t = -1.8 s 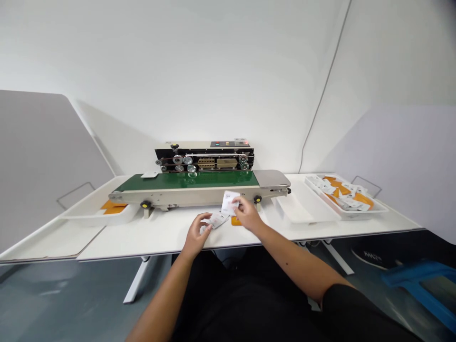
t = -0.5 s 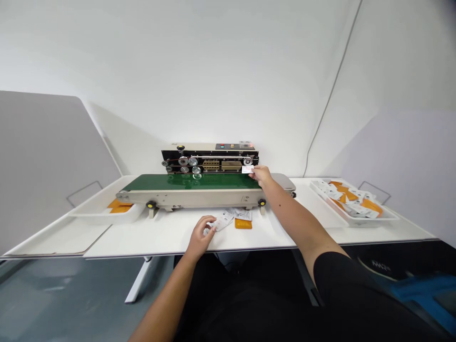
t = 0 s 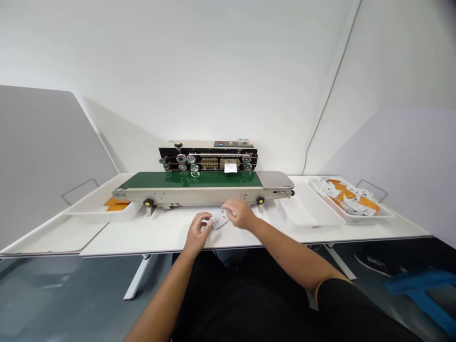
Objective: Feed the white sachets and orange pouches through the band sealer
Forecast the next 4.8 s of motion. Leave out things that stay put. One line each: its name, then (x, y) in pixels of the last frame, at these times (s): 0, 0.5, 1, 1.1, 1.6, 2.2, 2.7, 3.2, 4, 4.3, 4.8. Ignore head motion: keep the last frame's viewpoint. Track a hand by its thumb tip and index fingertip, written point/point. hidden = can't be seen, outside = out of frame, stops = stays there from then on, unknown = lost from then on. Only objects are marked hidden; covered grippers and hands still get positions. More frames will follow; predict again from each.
white sachet: (219, 219) (216, 226) (221, 223) (221, 222) (223, 220) (227, 219) (225, 222) (225, 223) (238, 183) (259, 159) (254, 164)
left hand: (211, 222)/(212, 218) (209, 220)/(210, 217) (211, 221)/(212, 220) (212, 221)/(214, 220) (215, 224)/(216, 219) (218, 226)/(219, 220) (219, 228)/(221, 220) (222, 231)/(222, 216) (219, 227)/(217, 213) (218, 226)/(218, 215) (218, 226)/(219, 218)
right hand: (227, 210)/(220, 205) (215, 234)/(211, 222) (223, 220)/(218, 220) (226, 217)/(220, 217) (228, 219)/(221, 218) (227, 219)/(225, 219) (228, 220)/(225, 221) (231, 222)/(224, 219) (243, 181)/(241, 179) (262, 163)/(263, 160) (255, 167)/(255, 164)

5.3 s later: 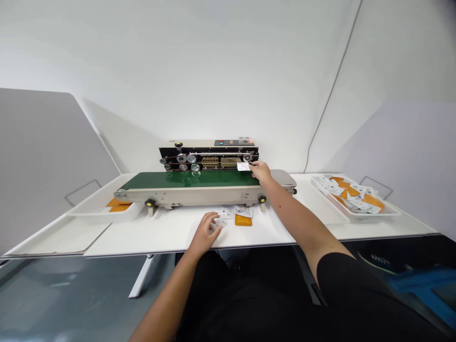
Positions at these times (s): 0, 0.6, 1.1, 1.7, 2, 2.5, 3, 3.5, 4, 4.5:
white sachet: (243, 166) (186, 167) (186, 167) (186, 167) (186, 167) (186, 167) (186, 167) hidden hidden hidden
white sachet: (219, 222) (216, 226) (214, 240) (219, 227) (221, 226) (223, 230) (223, 232) (221, 230) (256, 159) (250, 165)
left hand: (219, 226)/(221, 218) (212, 219)/(211, 213) (213, 220)/(214, 216) (220, 226)/(220, 223) (219, 225)/(220, 219) (219, 226)/(219, 225) (219, 226)/(220, 224) (215, 222)/(213, 221) stops
right hand: (249, 166)/(251, 164) (216, 232)/(214, 218) (217, 247)/(211, 239) (222, 224)/(220, 225) (223, 223)/(222, 221) (223, 224)/(221, 224) (223, 223)/(221, 222) (223, 227)/(222, 225) (260, 164)/(258, 162) (252, 169)/(249, 166)

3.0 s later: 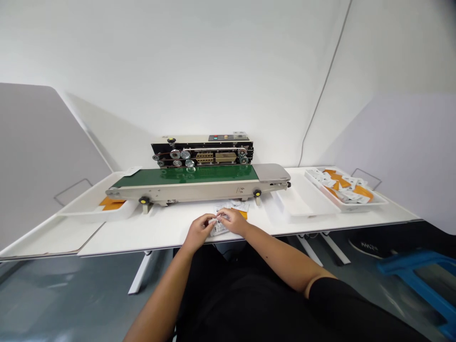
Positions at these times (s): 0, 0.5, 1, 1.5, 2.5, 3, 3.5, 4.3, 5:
white sachet: (218, 226) (217, 225) (250, 154) (244, 160) (210, 163) stops
white sachet: (221, 209) (221, 209) (221, 209) (221, 209) (218, 216) (217, 214) (220, 212) (217, 210) (234, 168)
left hand: (215, 221)/(215, 219) (210, 217)/(208, 217) (207, 215)/(206, 212) (208, 216)/(208, 214) (211, 218)/(210, 219) (212, 217)/(212, 217) (215, 220)/(216, 214) (210, 216)/(207, 216) (211, 219)/(212, 219)
right hand: (218, 218)/(216, 217) (218, 221)/(217, 220) (254, 158)/(252, 157) (246, 164)/(243, 161) (219, 223)/(218, 213) (212, 221)/(214, 207) (223, 203)/(220, 206) (220, 213)/(219, 211) (237, 169)/(240, 166)

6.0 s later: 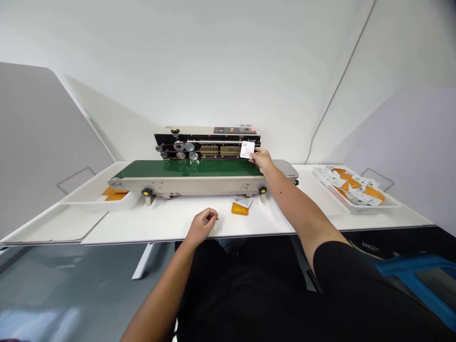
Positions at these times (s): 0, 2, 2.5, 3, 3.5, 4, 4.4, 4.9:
white sachet: (247, 149) (262, 147) (254, 153) (233, 154) stops
white sachet: (243, 201) (243, 201) (243, 201) (243, 201) (243, 201) (238, 205) (234, 208) (230, 211)
left hand: (214, 218)/(217, 217) (215, 218)/(218, 218) (216, 218)/(218, 218) (216, 218)/(218, 218) (217, 218)/(220, 218) (217, 219)/(220, 218) (217, 218)/(220, 218) (220, 218)/(220, 206)
right hand: (250, 154)/(251, 149) (263, 153)/(259, 147) (255, 155)/(255, 154) (266, 169)/(262, 163) (227, 219)/(227, 203) (230, 217)/(233, 200) (240, 213)/(232, 204) (234, 214)/(230, 206)

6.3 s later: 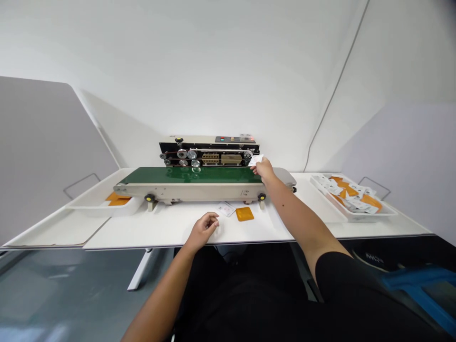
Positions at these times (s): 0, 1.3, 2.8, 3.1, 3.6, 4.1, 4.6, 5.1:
white sachet: (256, 161) (256, 163) (208, 165) (208, 165) (208, 165) (208, 165) (208, 165) hidden
orange pouch: (244, 214) (244, 214) (239, 213) (248, 211) (232, 242) (228, 234) stops
left hand: (217, 222)/(218, 217) (218, 223)/(219, 221) (221, 223)/(221, 223) (221, 223)/(221, 223) (228, 234)/(230, 228) (222, 225)/(222, 222) (226, 228)/(228, 224) (225, 229)/(225, 228)
right hand: (255, 164)/(255, 158) (257, 166)/(255, 162) (244, 214)/(240, 214) (255, 208)/(252, 208) (232, 233)/(232, 231) (233, 229)/(228, 227) (232, 232)/(229, 233) (233, 231)/(229, 233)

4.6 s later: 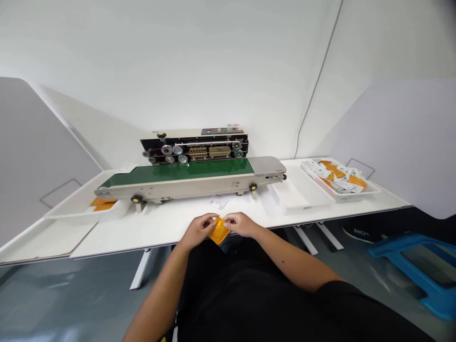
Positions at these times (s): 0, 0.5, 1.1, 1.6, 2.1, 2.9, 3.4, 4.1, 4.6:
orange pouch: (219, 231) (219, 232) (224, 213) (229, 192) (254, 163) (239, 153) stops
right hand: (224, 226)/(221, 226) (225, 225)/(222, 227) (232, 209)/(230, 210) (235, 190)/(235, 188) (258, 168)/(261, 166) (244, 156)/(244, 153) unknown

